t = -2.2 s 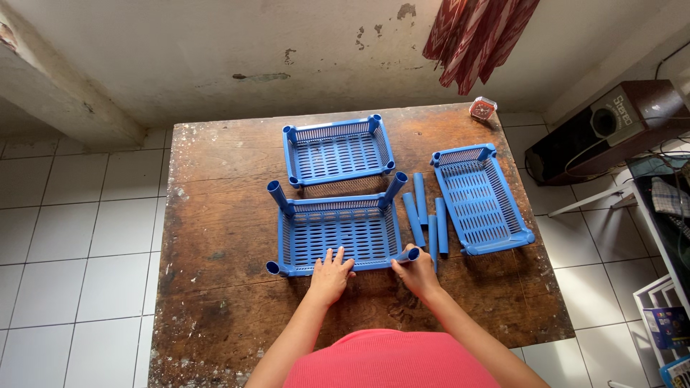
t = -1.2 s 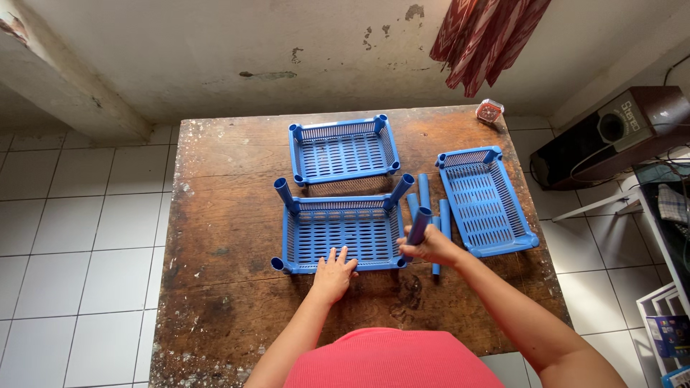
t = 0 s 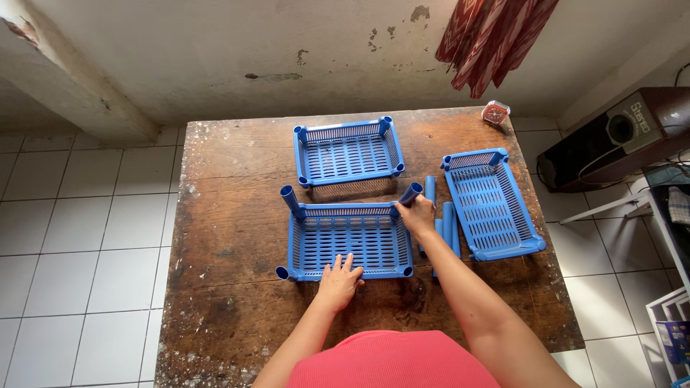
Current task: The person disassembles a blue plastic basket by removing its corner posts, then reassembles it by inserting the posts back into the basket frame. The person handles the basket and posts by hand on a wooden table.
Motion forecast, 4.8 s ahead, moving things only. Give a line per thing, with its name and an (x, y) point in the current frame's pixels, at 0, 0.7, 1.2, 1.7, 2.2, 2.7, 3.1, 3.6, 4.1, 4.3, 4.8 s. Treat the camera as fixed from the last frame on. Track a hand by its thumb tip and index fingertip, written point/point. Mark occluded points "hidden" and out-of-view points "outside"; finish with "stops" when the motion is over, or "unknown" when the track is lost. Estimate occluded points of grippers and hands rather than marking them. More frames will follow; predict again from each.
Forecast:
long blue plastic post: (409, 196) (440, 203) (431, 218) stops
long blue plastic post: (285, 274) (285, 274) (285, 274) (294, 276) (387, 196) (458, 232) stops
left hand: (363, 281)/(359, 270) (364, 282)/(359, 271) (361, 286)/(356, 259) (348, 277)/(331, 259) (350, 283)/(343, 276) (350, 283)/(343, 278) (350, 284)/(344, 278) (350, 284)/(344, 278) (351, 283)/(345, 277) (351, 283)/(345, 277) (300, 251)/(302, 224)
right hand: (396, 204)/(403, 202) (427, 222)/(437, 222) (356, 233)/(359, 222) (296, 282)/(299, 273) (374, 214)/(378, 220) (376, 218)/(386, 208) (292, 221)/(297, 203) (294, 215)/(301, 208) stops

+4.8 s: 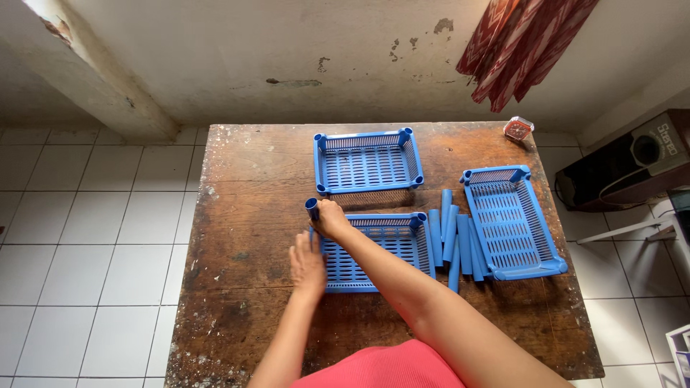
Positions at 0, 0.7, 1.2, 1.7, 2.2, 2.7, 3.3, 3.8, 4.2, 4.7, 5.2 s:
blue plastic basket: (372, 252) (371, 258) (371, 256) (368, 254) (370, 250) (367, 247) (358, 246) (358, 246) (338, 252) (339, 252) (353, 249)
long blue plastic post: (314, 211) (318, 214) (315, 209) (387, 173) (472, 235) hidden hidden hidden hidden hidden hidden
short blue plastic foot: hidden hidden hidden hidden hidden (431, 228) (378, 263) (378, 269) (395, 260) (465, 235) (469, 247)
short blue plastic foot: hidden hidden hidden hidden hidden hidden (374, 195) (377, 195) (357, 186) (358, 185) (381, 190)
left hand: (313, 257)/(315, 229) (313, 260)/(320, 235) (313, 261)/(320, 236) (323, 255)/(325, 231) (369, 289)/(375, 284) (369, 264)/(371, 252) (358, 259)/(354, 264) (352, 265)/(352, 269) (314, 258)/(325, 266) (308, 268)/(321, 269) (328, 279)/(339, 274)
right hand: (311, 221)/(314, 210) (313, 224)/(317, 215) (316, 225)/(320, 218) (375, 198)/(382, 198) (450, 252)/(469, 244) (427, 235)/(427, 234) (374, 271)/(374, 262) (372, 277)/(374, 269) (396, 262)/(399, 263) (462, 238)/(472, 235) (433, 227)/(442, 217)

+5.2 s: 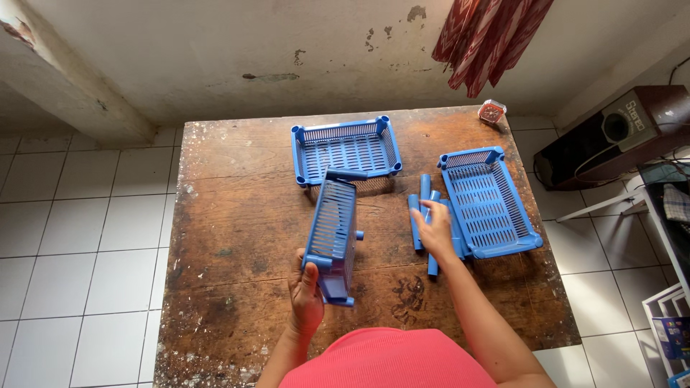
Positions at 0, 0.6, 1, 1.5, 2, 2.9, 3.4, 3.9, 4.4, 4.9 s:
blue plastic basket: (332, 235) (351, 234) (342, 213) (318, 208) (340, 221) (353, 219) (278, 236) (256, 246) (291, 237) (319, 239)
short blue plastic foot: (446, 227) (449, 253) stops
short blue plastic foot: (356, 176) (365, 234) (349, 261) (377, 240) (420, 209) hidden hidden (350, 251) (392, 245) (444, 237)
short blue plastic foot: hidden (346, 156) (348, 136) (316, 123) (346, 141) (370, 194) (274, 244) (266, 259) (304, 244) (340, 242)
short blue plastic foot: hidden hidden hidden hidden hidden (353, 150) (266, 159) (252, 173) (297, 169) (327, 173)
left hand: (308, 265)/(319, 260) (328, 269)/(351, 246) (327, 240)/(336, 252) (284, 241)/(300, 248) (317, 268)/(328, 274) (360, 303)/(344, 254) (254, 258)/(260, 252) (245, 273)/(247, 271) (284, 253)/(286, 247) (309, 249)/(321, 248)
right hand: (412, 211)/(421, 202) (355, 248)/(350, 231) (337, 271)/(344, 254) (374, 241)/(373, 241) (415, 207)/(425, 205) (373, 190)/(370, 196) (332, 251)/(332, 248) (351, 267)/(340, 255) (439, 226)/(449, 203) (341, 254)/(349, 250)

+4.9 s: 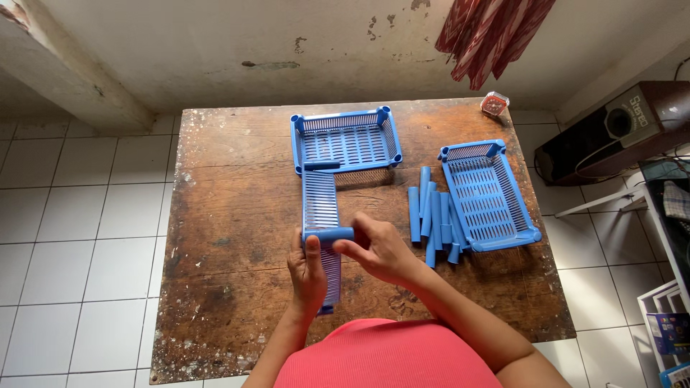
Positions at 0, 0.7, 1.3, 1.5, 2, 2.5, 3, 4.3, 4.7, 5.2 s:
blue plastic basket: (320, 232) (310, 229) (333, 228) (346, 234) (331, 237) (316, 225) (272, 229) (285, 229) (285, 231) (290, 228)
short blue plastic foot: (342, 235) (367, 224) (404, 228) stops
short blue plastic foot: (330, 165) (336, 165) (369, 181) (389, 189) (355, 244) (387, 219) (406, 218) hidden (404, 221) (404, 221)
left hand: (311, 241)/(322, 241) (270, 249)/(290, 249) (332, 279)/(343, 267) (356, 293)/(360, 281) (327, 249)/(336, 251) (287, 264)/(304, 260) (322, 245)/(305, 256) (285, 273)/(294, 263) (284, 275)/(293, 258) (270, 277)/(278, 262)
right hand: (342, 247)/(350, 243) (373, 223)/(372, 237) (398, 190)/(389, 198) (385, 190)/(378, 190) (345, 250)/(345, 245) (387, 221)/(389, 224) (405, 222)/(411, 210) (383, 227)/(379, 221) (381, 182)/(375, 165) (379, 170)/(376, 167)

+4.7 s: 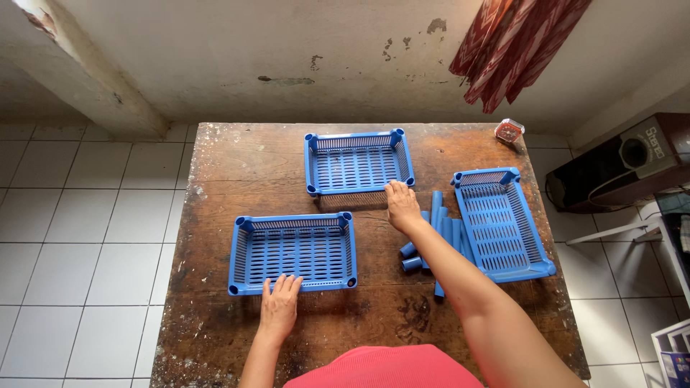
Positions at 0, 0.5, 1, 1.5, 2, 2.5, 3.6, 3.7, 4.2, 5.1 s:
blue plastic basket: (293, 253) (298, 250) (345, 198) (355, 170) (355, 181) stops
blue plastic basket: (358, 162) (365, 162) (392, 134) (370, 198) (338, 260) (359, 262) (360, 264) (361, 266) (357, 250) (366, 282)
long blue plastic post: (441, 223) (441, 223) (441, 223) (441, 223) (441, 223) (441, 223) (444, 220) (446, 224) (457, 253) (457, 253)
short blue plastic foot: (412, 264) (412, 264) (412, 264) (412, 264) (412, 264) (412, 264) (412, 264) (412, 264) (419, 266) (412, 324)
left hand: (289, 294)/(299, 276) (274, 294)/(283, 279) (322, 229)/(329, 219) (332, 219)/(332, 205) (278, 283)/(276, 275) (306, 282)/(299, 264) (356, 314)/(360, 287) (357, 304)/(366, 294) (346, 283)/(342, 260) (369, 299)/(359, 255)
right hand: (391, 202)/(386, 185) (389, 191)/(386, 187) (423, 206)/(421, 199) (405, 255)/(401, 247) (371, 295)/(366, 290) (380, 300)/(382, 280) (436, 233)/(432, 229) (433, 248)/(427, 243) (422, 264)/(415, 257) (396, 274)/(386, 256)

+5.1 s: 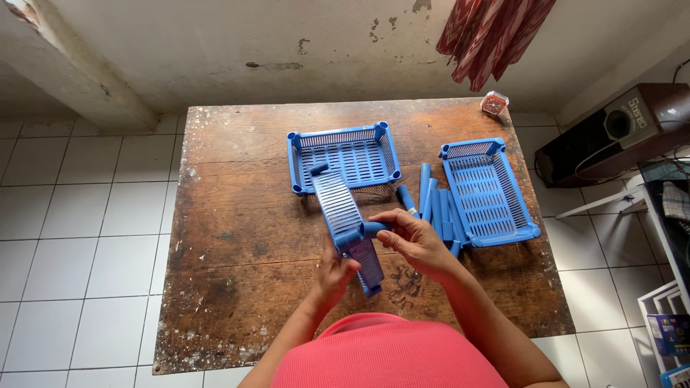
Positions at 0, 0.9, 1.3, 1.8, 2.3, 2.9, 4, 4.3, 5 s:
blue plastic basket: (345, 224) (346, 222) (374, 232) (342, 207) (337, 214) (332, 193) (345, 186) (349, 195) (333, 222)
short blue plastic foot: (374, 228) (365, 248) (402, 291) (364, 281) (361, 283) (360, 271) hidden hidden hidden
short blue plastic foot: hidden hidden hidden hidden (397, 226) (374, 230) (387, 262) (387, 271) (385, 270)
left hand: (356, 260)/(346, 223) (342, 243)/(350, 232) (382, 294)/(383, 263) (332, 246)/(336, 229) (323, 243)/(331, 239) (343, 244)/(340, 234) (370, 277)/(361, 256) (382, 298)/(377, 260) (330, 220)/(335, 212)
right hand: (381, 235)/(371, 221) (367, 257)/(360, 239) (386, 209)/(386, 183) (370, 243)/(367, 212) (390, 240)/(389, 227) (388, 219)/(378, 216) (393, 212)/(397, 188) (382, 204)/(400, 166) (404, 218)/(402, 205)

